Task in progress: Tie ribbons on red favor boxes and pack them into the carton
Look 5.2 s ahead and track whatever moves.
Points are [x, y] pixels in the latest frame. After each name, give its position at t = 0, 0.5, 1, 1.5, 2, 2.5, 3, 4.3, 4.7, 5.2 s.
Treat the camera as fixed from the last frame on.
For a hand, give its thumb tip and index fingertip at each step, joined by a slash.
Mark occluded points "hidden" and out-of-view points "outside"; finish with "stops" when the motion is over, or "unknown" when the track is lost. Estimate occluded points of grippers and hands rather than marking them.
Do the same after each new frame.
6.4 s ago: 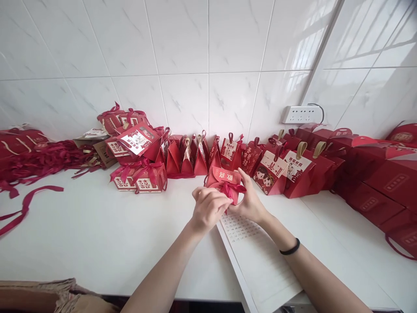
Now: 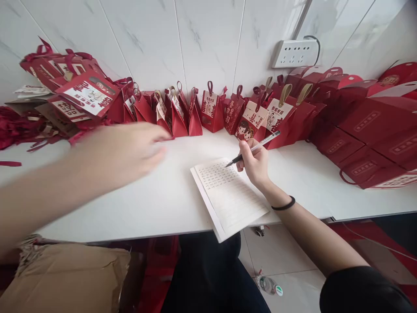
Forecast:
red favor box with ribbon bow: [128, 145] [128, 145] [128, 145] [128, 145] [128, 145] [128, 145] [128, 145] [212, 141] [205, 151] [207, 150]
clear pen with black grip: [253, 150] [253, 156] [264, 155] [263, 157] [262, 157] [264, 163] [243, 171] hidden hidden hidden
left hand: [172, 143]/[177, 140] [229, 170]/[226, 169] [234, 172]/[229, 171] [234, 171]/[229, 172] [234, 171]/[229, 171] [230, 172]/[229, 172] [154, 142]/[142, 130] [203, 157]/[185, 130] [189, 134]/[188, 136] [189, 138]/[192, 144]
right hand: [241, 141]/[248, 155] [230, 161]/[242, 167] [235, 167]/[244, 171] [235, 168]/[244, 172] [236, 168]/[244, 172] [237, 157]/[240, 159] [247, 156]/[245, 152] [205, 154]/[217, 121] [208, 161]/[212, 123] [211, 132]/[213, 140]

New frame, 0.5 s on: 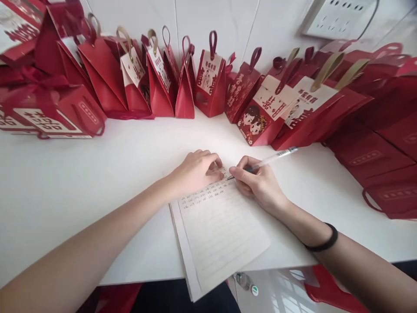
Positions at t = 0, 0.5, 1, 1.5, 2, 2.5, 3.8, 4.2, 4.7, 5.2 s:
red favor box with ribbon bow: [60, 113] [60, 113] [60, 113] [60, 113] [60, 113] [60, 113] [204, 130] [193, 142] [196, 141] [197, 143]
clear pen with black grip: [263, 163] [278, 164] [278, 167] [275, 166] [275, 175] [241, 176] hidden hidden hidden hidden
left hand: [223, 176]/[219, 174] [229, 180]/[223, 177] [229, 178]/[223, 177] [229, 178]/[223, 178] [224, 178]/[222, 179] [107, 121]/[80, 95] [185, 156]/[156, 106] [162, 115]/[164, 118] [162, 122]/[168, 133] [162, 125]/[157, 149]
right hand: [228, 169]/[243, 177] [232, 175]/[246, 184] [232, 176]/[244, 185] [234, 175]/[245, 185] [237, 160]/[240, 163] [249, 157]/[247, 150] [189, 151]/[215, 97] [193, 162]/[206, 102] [202, 116]/[204, 130] unknown

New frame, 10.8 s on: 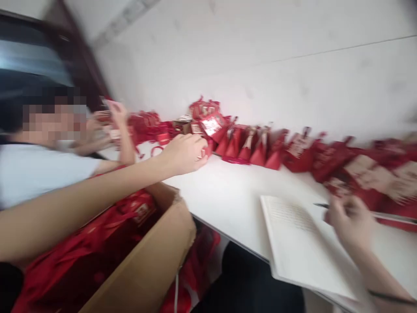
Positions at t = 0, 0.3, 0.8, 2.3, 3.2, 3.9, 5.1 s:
clear pen with black grip: [365, 214] [361, 196] [317, 187] [326, 202] [322, 194] [328, 191] [319, 201]
left hand: [203, 157]/[201, 152] [294, 195]/[293, 194] [299, 211]/[307, 217] [315, 219]/[308, 217] [319, 225]/[306, 217] [316, 226]/[305, 217] [241, 152]/[235, 142]
right hand: [328, 192]/[335, 209] [329, 192]/[328, 206] [312, 205]/[323, 221] [322, 220]/[336, 229] [330, 214]/[347, 225] [321, 217]/[337, 228] unknown

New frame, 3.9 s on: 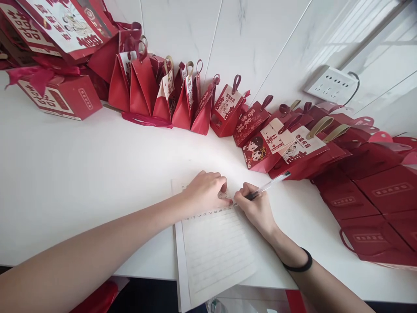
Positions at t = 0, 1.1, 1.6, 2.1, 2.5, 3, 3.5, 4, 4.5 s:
red favor box with ribbon bow: [60, 94] [60, 94] [84, 103] [109, 113] [177, 126] [183, 154] [198, 144] [175, 158] [185, 149]
clear pen with black grip: [262, 189] [254, 227] stops
left hand: [230, 203]/[222, 195] [141, 108]/[123, 84] unknown

